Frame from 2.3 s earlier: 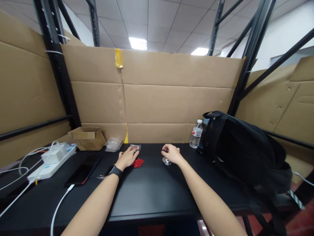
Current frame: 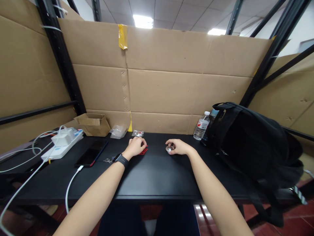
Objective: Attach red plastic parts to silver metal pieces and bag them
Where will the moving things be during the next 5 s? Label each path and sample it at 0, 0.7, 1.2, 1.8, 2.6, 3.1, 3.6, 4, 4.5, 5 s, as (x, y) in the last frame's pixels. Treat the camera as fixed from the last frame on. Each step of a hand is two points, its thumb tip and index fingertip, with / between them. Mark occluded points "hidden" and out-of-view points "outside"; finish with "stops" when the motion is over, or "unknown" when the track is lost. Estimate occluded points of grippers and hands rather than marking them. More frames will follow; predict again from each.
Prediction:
round silver metal piece: (170, 149) (163, 145) (159, 143) (156, 142) (156, 142) (156, 142) (156, 143) stops
left hand: (145, 145)/(146, 147) (149, 143)/(149, 145) (153, 145)/(153, 143) (155, 143)/(155, 144) (155, 144)/(155, 145) (154, 142)/(154, 145) (155, 143)/(154, 145) stops
right hand: (171, 154)/(166, 146) (163, 151)/(159, 141) (159, 150)/(157, 141) (155, 150)/(156, 138) (155, 150)/(156, 143) (157, 145)/(155, 142) (157, 145)/(156, 144) (158, 145)/(156, 145) stops

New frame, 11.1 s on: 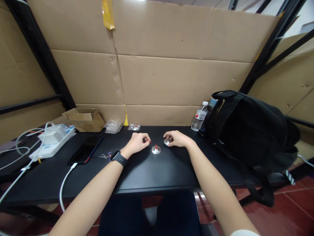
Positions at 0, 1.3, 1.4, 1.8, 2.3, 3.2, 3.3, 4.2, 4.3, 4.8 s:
round silver metal piece: (167, 142) (154, 137) (154, 137) (154, 138) (153, 137) (153, 137) (153, 137) (153, 137) (153, 137) (155, 142)
small red plastic part: (149, 141) (152, 138) (152, 138) (152, 139) (152, 138) (152, 138) (152, 138) (152, 138) (153, 138) (155, 139)
left hand: (149, 142)/(151, 142) (154, 138)/(154, 139) (154, 139)/(154, 140) (154, 139)/(154, 140) (154, 138)/(154, 139) (154, 138)/(154, 139) (154, 138)/(154, 140) (153, 138)/(154, 140) (153, 138)/(154, 140) (155, 142)/(155, 141)
right hand: (169, 146)/(164, 139) (155, 144)/(153, 132) (155, 144)/(153, 132) (155, 144)/(153, 132) (154, 145)/(153, 132) (154, 144)/(153, 133) (153, 144)/(154, 134) (155, 140)/(156, 140) stops

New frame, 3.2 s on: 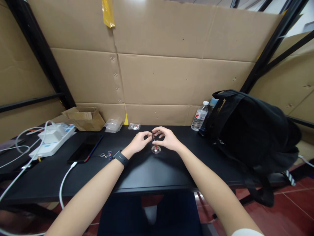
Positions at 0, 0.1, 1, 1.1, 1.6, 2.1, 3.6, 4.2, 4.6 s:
round silver metal piece: (156, 149) (156, 149) (156, 149) (156, 149) (156, 149) (156, 149) (154, 137) (159, 137) (157, 142)
small red plastic part: (156, 147) (156, 147) (156, 147) (156, 147) (156, 147) (157, 146) (155, 135) (161, 136) (159, 141)
left hand: (154, 137)/(154, 139) (154, 138)/(154, 139) (153, 138)/(154, 139) (153, 137)/(154, 140) (155, 142)/(155, 140) (149, 137)/(149, 139) (152, 136)/(151, 136) (145, 138)/(148, 136) (143, 140)/(145, 140)
right hand: (154, 143)/(153, 132) (153, 143)/(154, 134) (155, 139)/(155, 140) (155, 139)/(155, 140) (155, 139)/(156, 140) (157, 152)/(154, 149) (153, 138)/(151, 132) (157, 142)/(154, 133) (156, 148)/(152, 135)

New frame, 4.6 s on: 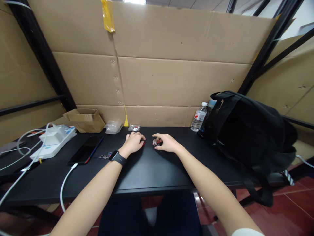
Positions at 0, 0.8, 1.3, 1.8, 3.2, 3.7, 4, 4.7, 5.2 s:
round silver metal piece: (157, 143) (157, 142) (157, 142) (158, 140) (163, 134) (162, 135) (160, 140) (160, 145) (159, 144)
round silver metal piece: (157, 141) (157, 140) (157, 140) (158, 138) (163, 133) (162, 134) (160, 139) (160, 143) (160, 143)
small red plastic part: (159, 142) (159, 140) (159, 141) (161, 138) (164, 134) (164, 134) (162, 138) (160, 144) (159, 143)
small clear plastic bag: hidden (114, 126) (114, 125) (126, 126) (152, 141) stops
left hand: (143, 142)/(145, 141) (123, 129)/(116, 122) (122, 129)/(116, 124) (132, 126)/(130, 119) (154, 145)/(154, 149) (155, 151)/(158, 149) (155, 151)/(159, 150) (151, 151)/(157, 152) (150, 152)/(157, 152)
right hand: (156, 149)/(152, 136) (156, 148)/(153, 138) (156, 148)/(153, 138) (157, 145)/(155, 136) (161, 139)/(164, 130) (161, 140)/(161, 134) (161, 144)/(158, 139) (159, 152)/(161, 148) (158, 152)/(159, 148)

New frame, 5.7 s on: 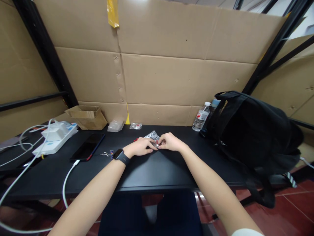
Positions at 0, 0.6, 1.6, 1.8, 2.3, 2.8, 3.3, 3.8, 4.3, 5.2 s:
small clear plastic bag: (153, 138) (152, 138) (153, 139) (152, 139) (153, 138) (152, 138) (153, 140) (154, 141) (155, 141) (155, 144)
left hand: (152, 151)/(158, 151) (153, 152)/(157, 151) (152, 152)/(158, 152) (152, 151)/(158, 151) (152, 150)/(158, 150) (151, 151)/(158, 148) (148, 150)/(156, 151) (151, 151)/(157, 151) (152, 151)/(158, 150) (149, 147)/(154, 145)
right hand: (159, 149)/(158, 145) (159, 148)/(157, 145) (158, 146)/(158, 140) (159, 145)/(157, 140) (159, 146)/(158, 140) (158, 144)/(158, 139) (158, 143)/(156, 139) (159, 141)/(157, 139) (159, 141)/(158, 140) (162, 139)/(158, 140)

